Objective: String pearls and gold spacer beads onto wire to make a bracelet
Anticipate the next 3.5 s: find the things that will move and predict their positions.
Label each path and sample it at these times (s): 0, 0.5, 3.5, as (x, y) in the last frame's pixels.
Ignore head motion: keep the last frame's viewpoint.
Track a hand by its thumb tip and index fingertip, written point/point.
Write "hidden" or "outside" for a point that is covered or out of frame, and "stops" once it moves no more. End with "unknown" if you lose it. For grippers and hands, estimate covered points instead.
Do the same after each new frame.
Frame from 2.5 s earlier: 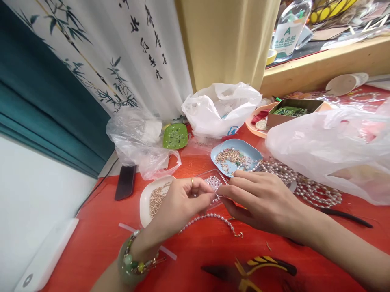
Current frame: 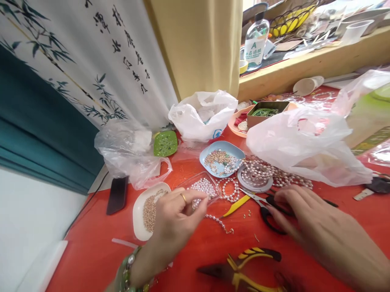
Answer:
black-handled pliers: (328, 203) (328, 203) (273, 240)
thin beading wire: (210, 197) (218, 200) (233, 203)
left hand: (202, 199)/(207, 201) (212, 201)/(214, 204) (226, 204)/(231, 211)
right hand: (275, 203)/(279, 207) (289, 226)/(278, 221) (261, 244)/(252, 266)

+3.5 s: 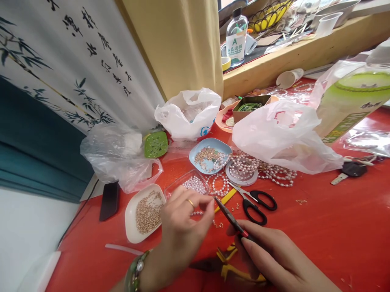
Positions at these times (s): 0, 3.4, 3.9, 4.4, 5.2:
black-handled pliers: (239, 228) (372, 232) stops
round spool of beading wire: (242, 171) (242, 171) (236, 186) (243, 188) (256, 192)
thin beading wire: (214, 198) (250, 201) (261, 235) (272, 234) (275, 230)
right hand: (238, 233)/(232, 255) (272, 196)/(272, 213) (273, 225)/(270, 231) (268, 221)/(266, 222) (256, 185)/(263, 194)

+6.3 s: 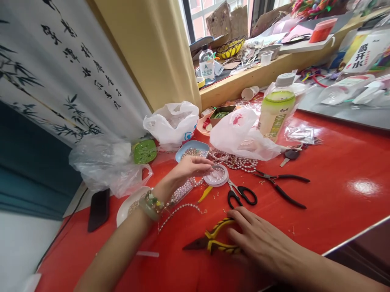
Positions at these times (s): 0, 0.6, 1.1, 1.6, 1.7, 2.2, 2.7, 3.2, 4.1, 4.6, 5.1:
yellow and black long-nose pliers: (216, 239) (233, 223) (258, 198) (270, 206) (259, 225) (215, 222) (207, 202) (205, 199) (213, 201) (216, 205) (220, 203)
thin beading wire: (213, 167) (208, 172) (208, 172) (198, 179) (194, 183) (183, 183) (188, 189) (196, 189) (200, 194) (199, 190) (204, 193)
left hand: (211, 168)/(214, 165) (206, 177)/(210, 173) (205, 176)/(210, 175) (195, 185)/(201, 178) (189, 191)/(196, 182) (175, 187)/(174, 187) (185, 196)/(186, 195) (191, 202)/(199, 189) (192, 204)/(202, 197) (192, 203)/(205, 188) (195, 204)/(206, 196)

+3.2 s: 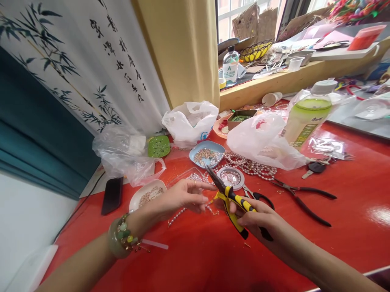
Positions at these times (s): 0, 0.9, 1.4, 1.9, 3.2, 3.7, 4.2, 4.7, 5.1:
yellow and black long-nose pliers: (232, 200) (238, 203) (241, 208) (244, 207) (241, 175) (251, 173) (261, 171) stops
round spool of beading wire: (230, 178) (230, 178) (230, 178) (230, 178) (225, 175) (233, 165) (232, 164) hidden hidden
thin beading wire: (216, 189) (219, 194) (220, 190) (223, 194) (139, 118) (159, 118) (181, 119) (199, 169) (195, 172)
left hand: (210, 201)/(217, 189) (210, 203)/(221, 198) (212, 202)/(224, 189) (215, 204)/(225, 198) (57, 52)/(71, 46) unknown
right hand: (239, 220)/(236, 213) (232, 203)/(239, 219) (245, 209)/(248, 221) (242, 206)/(245, 224) (238, 182)/(231, 175) (250, 175)/(237, 170) (243, 175)/(236, 170) (197, 175)/(196, 174) (199, 173)/(198, 177)

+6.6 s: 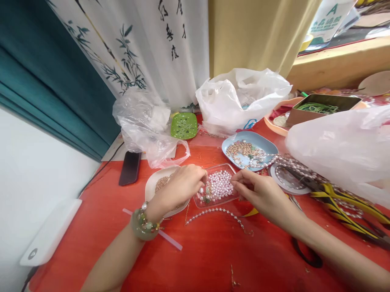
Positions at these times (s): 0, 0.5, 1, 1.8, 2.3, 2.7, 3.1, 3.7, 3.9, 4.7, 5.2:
white pearl bead: hidden hidden (218, 179) (226, 183) (226, 182) (227, 183) (227, 183) (227, 182) hidden hidden hidden
left hand: (200, 183)/(204, 188) (199, 181)/(197, 189) (216, 180)/(215, 179) (227, 184)/(223, 184) (226, 183)/(223, 182) (226, 183)/(223, 181) (227, 185)/(222, 181) (224, 185)/(221, 179) (204, 178)/(207, 180) (202, 183)/(203, 189) (209, 183)/(210, 187)
right hand: (236, 184)/(235, 189) (236, 183)/(235, 189) (238, 184)/(237, 191) (242, 191)/(238, 196) (242, 190)/(238, 197) (243, 190)/(239, 196) (242, 191)/(240, 198) (234, 185)/(232, 193) (233, 181)/(234, 189) (232, 180)/(232, 186) (231, 182)/(231, 190)

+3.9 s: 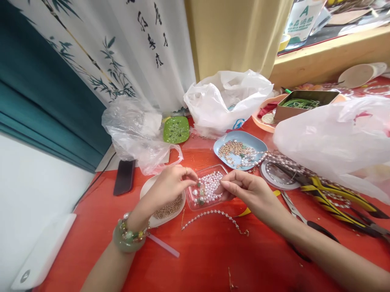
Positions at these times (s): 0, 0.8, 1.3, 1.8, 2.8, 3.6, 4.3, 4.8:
thin beading wire: (220, 182) (219, 182) (218, 184) (218, 190) (215, 185) stops
left hand: (196, 181)/(199, 182) (196, 186)/(197, 192) (201, 185)/(203, 189) (213, 185)/(210, 182) (210, 181)/(210, 178) (193, 185)/(194, 191) (213, 185)/(208, 183) (213, 186)/(209, 184)
right hand: (222, 182)/(223, 191) (221, 181)/(222, 187) (220, 183)/(221, 191) (222, 193)/(223, 201) (219, 188)/(217, 184) (220, 183)/(219, 186) (218, 191)/(218, 194) (218, 190)/(218, 195)

